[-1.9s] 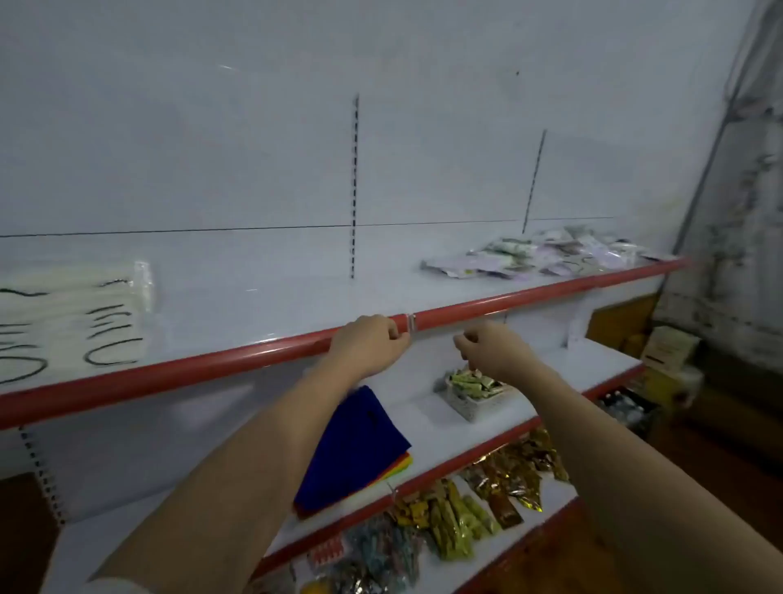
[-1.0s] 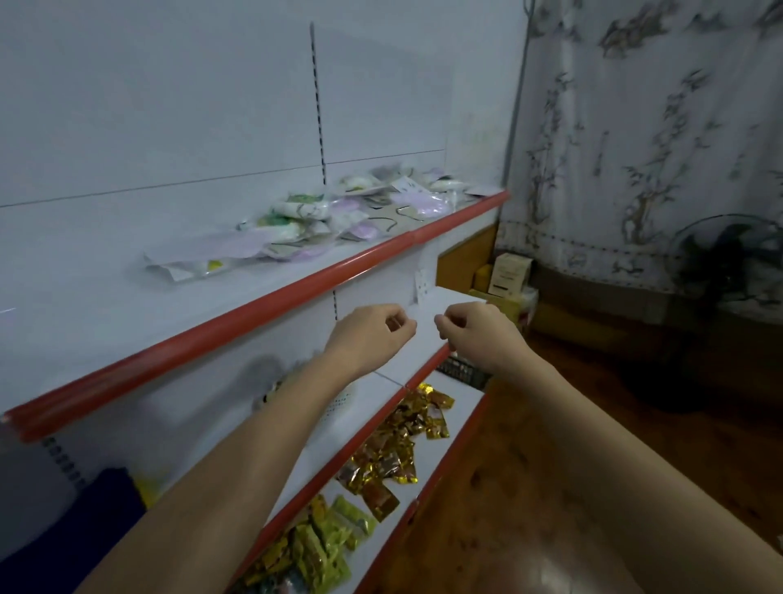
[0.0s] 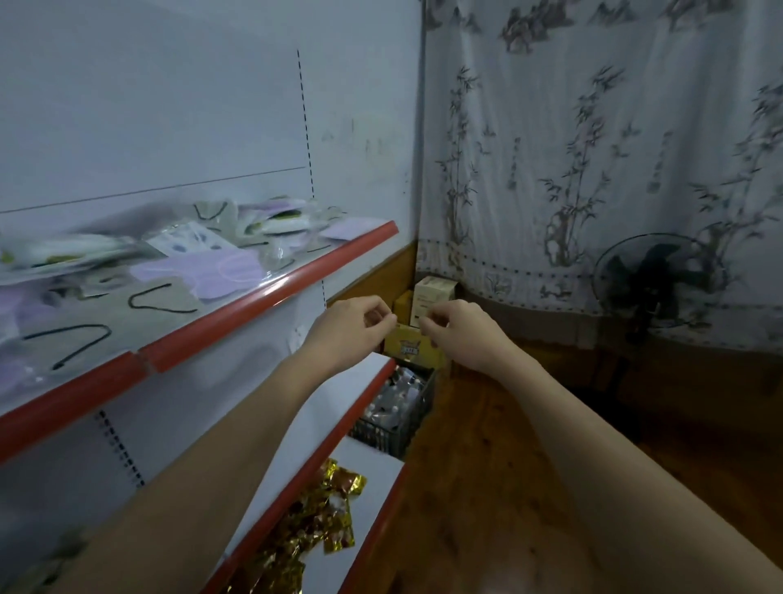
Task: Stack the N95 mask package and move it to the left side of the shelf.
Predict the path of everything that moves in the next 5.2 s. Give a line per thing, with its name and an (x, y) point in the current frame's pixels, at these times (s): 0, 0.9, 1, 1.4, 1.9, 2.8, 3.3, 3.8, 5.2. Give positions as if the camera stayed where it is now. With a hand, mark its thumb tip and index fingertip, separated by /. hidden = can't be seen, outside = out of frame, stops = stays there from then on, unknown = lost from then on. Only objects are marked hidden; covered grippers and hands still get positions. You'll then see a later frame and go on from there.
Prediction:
stack of N95 mask packages: (276, 222) (276, 222) (276, 222) (277, 218) (288, 202) (238, 185) (228, 203) (255, 205) outside
white and green N95 mask package: hidden hidden hidden hidden hidden (301, 202) (288, 212) (299, 170) hidden
white and green N95 mask package: (67, 251) (67, 251) (67, 251) (67, 251) (67, 251) (67, 251) (67, 251) (67, 251) (57, 232)
left hand: (396, 313)/(394, 317) (309, 211)/(305, 207) (303, 226)/(297, 215) (292, 202)/(283, 198) (333, 187)/(313, 171) (267, 168)/(253, 168) (259, 181)/(248, 187) (266, 155)/(287, 173) outside
right hand: (417, 316)/(422, 334) (325, 198)/(323, 201) (318, 192)/(316, 193) (306, 190)/(304, 192) (309, 174)/(304, 179) (307, 213)/(287, 195) (300, 215)/(288, 208) (310, 173)/(299, 164) (73, 213)/(87, 230)

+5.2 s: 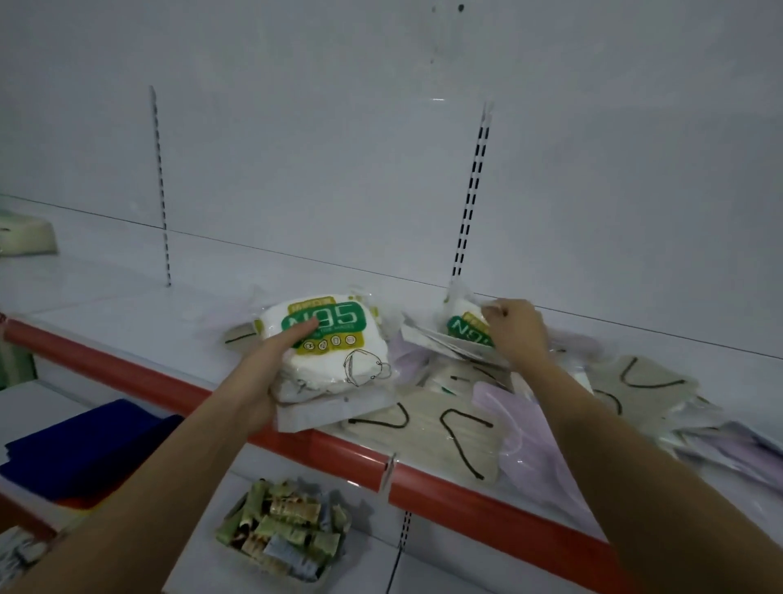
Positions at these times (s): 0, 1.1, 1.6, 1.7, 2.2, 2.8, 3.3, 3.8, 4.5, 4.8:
stack of N95 mask packages: (325, 349) (351, 315) (221, 266) (211, 265) (247, 288) (229, 288) (215, 287) (205, 292) (192, 305) (190, 306)
white and green N95 mask package: (471, 322) (361, 289) (214, 243) (201, 246) (239, 270) hidden hidden hidden hidden hidden
white and green N95 mask package: hidden hidden (345, 324) (330, 326) (337, 257) (219, 250) (208, 258) (198, 264) hidden hidden
white and green N95 mask package: hidden hidden (287, 323) (287, 323) (287, 323) (287, 323) (287, 323) (279, 285) (152, 260) (172, 266)
left hand: (322, 323)/(327, 328) (303, 246)/(327, 280) (195, 248)/(204, 254) (183, 249)/(187, 262) (217, 262)/(225, 276) (202, 249)/(236, 273) (165, 252)/(220, 269) (154, 257)/(185, 286) (156, 275)/(150, 299) (144, 255)/(125, 267)
right hand: (490, 313)/(486, 332) (382, 248)/(391, 265) (328, 286)/(345, 271) (317, 358)/(323, 311) (353, 238)/(348, 238) (245, 247)/(242, 238) (324, 277)/(315, 265) (324, 285)/(317, 290) (194, 261)/(196, 248) (211, 267)/(222, 266)

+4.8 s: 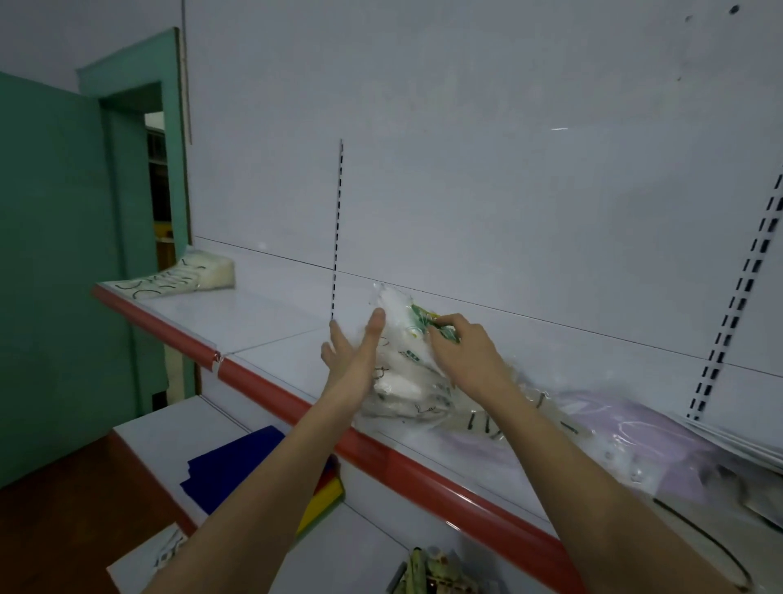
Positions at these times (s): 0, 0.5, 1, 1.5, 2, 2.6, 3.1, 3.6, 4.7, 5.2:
stack of N95 mask packages: (404, 365) (391, 362) (385, 360) (369, 334) (326, 315) (222, 280) (226, 273) (240, 274) (232, 274) (230, 271)
white and green N95 mask package: (414, 328) (385, 335) (384, 335) (372, 308) (328, 293) (201, 256) (210, 250) (228, 253) stops
left hand: (377, 312)/(336, 318) (361, 332)/(316, 293) (370, 327)/(354, 302) (358, 316)/(339, 285) (316, 300)/(289, 267) (183, 259)/(170, 236) (192, 247)/(191, 237) (204, 244)/(213, 237) (188, 275)/(208, 243) (176, 269)/(206, 244)
right hand: (428, 324)/(430, 320) (427, 324)/(443, 304) (404, 331)/(410, 315) (386, 312)/(398, 290) (345, 295)/(356, 273) (207, 256)/(224, 242) (211, 243)/(224, 240) (220, 249)/(233, 246) (180, 270)/(210, 242) (209, 248)/(215, 250)

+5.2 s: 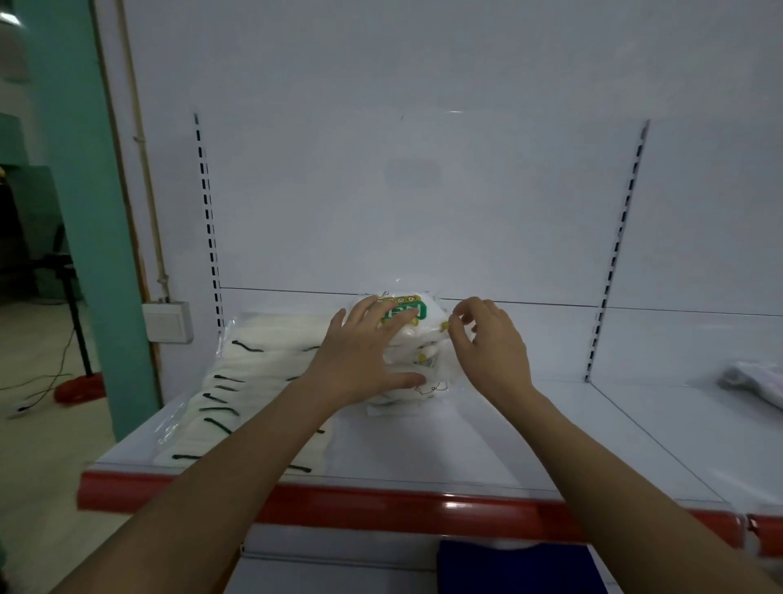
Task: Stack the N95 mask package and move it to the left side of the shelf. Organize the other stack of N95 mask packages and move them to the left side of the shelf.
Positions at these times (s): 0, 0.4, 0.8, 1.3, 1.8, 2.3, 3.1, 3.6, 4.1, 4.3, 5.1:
left hand: (425, 376)/(414, 309) (459, 306)/(442, 310) (602, 374)/(579, 381) outside outside outside outside outside outside outside outside
right hand: (453, 316)/(454, 317) (487, 311)/(499, 337) (629, 374)/(645, 408) outside outside outside outside outside outside outside outside

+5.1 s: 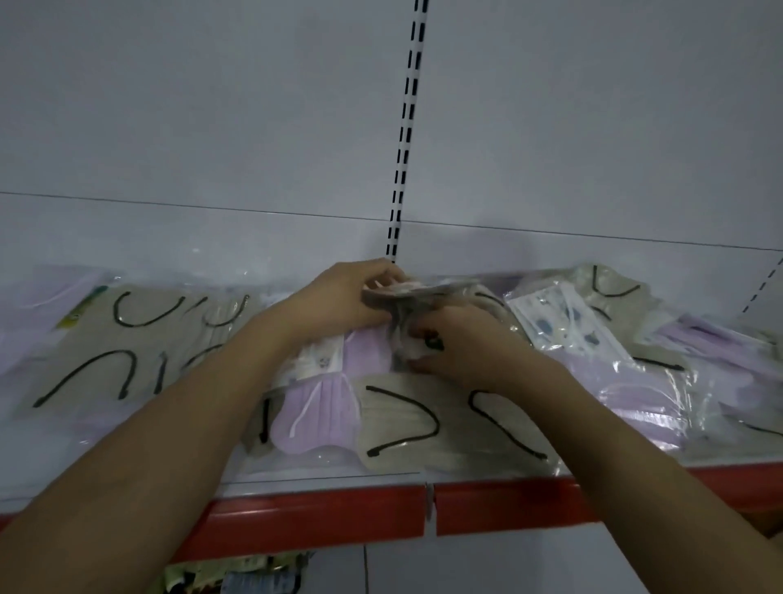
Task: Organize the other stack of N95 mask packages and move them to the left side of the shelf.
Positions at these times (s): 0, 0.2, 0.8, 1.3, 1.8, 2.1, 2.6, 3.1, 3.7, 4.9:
second stack of N95 mask packages: hidden hidden (375, 214) (293, 298) (276, 307) (260, 293) (149, 237) (192, 243) outside outside
white and green N95 mask package: hidden hidden hidden hidden hidden hidden (302, 333) (318, 188) outside outside
purple masks in clear wrapper: (321, 407) (321, 407) (321, 407) (321, 407) (387, 300) (332, 314) (276, 362) (286, 377) hidden hidden
bunch of wrapped beige masks: (422, 291) (447, 301) stops
left hand: (395, 314)/(402, 291) (409, 293)/(399, 262) (375, 185)/(397, 206) (289, 294)/(291, 297) (263, 302)/(270, 296) (253, 285)/(252, 277) (119, 222)/(91, 211) (145, 217)/(119, 203) outside outside
right hand: (402, 351)/(405, 339) (415, 354)/(428, 347) (398, 234)/(384, 225) (368, 323)/(387, 340) (407, 218)/(404, 226) (368, 234)/(343, 247) (302, 358)/(318, 306) (367, 211)/(335, 187) (149, 419)/(158, 331) (210, 212)/(208, 200)

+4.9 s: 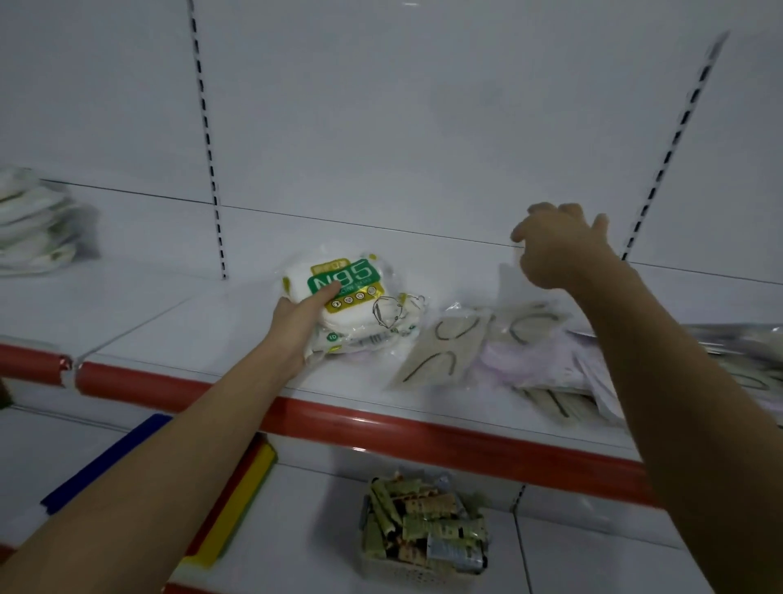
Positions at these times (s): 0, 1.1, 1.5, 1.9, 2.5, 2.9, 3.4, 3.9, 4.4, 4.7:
second stack of N95 mask packages: (349, 303) (365, 275) (370, 274) (411, 294) outside outside outside outside outside outside
white and green N95 mask package: hidden (381, 246) (360, 265) (396, 284) outside outside outside outside outside outside
left hand: (343, 286)/(335, 292) (338, 242)/(364, 264) (345, 261)/(362, 263) (385, 278)/(400, 282) outside outside outside outside outside outside
right hand: (540, 247)/(521, 238) (427, 231)/(415, 228) (475, 231)/(467, 232) (551, 321)/(547, 302) outside outside outside outside outside outside

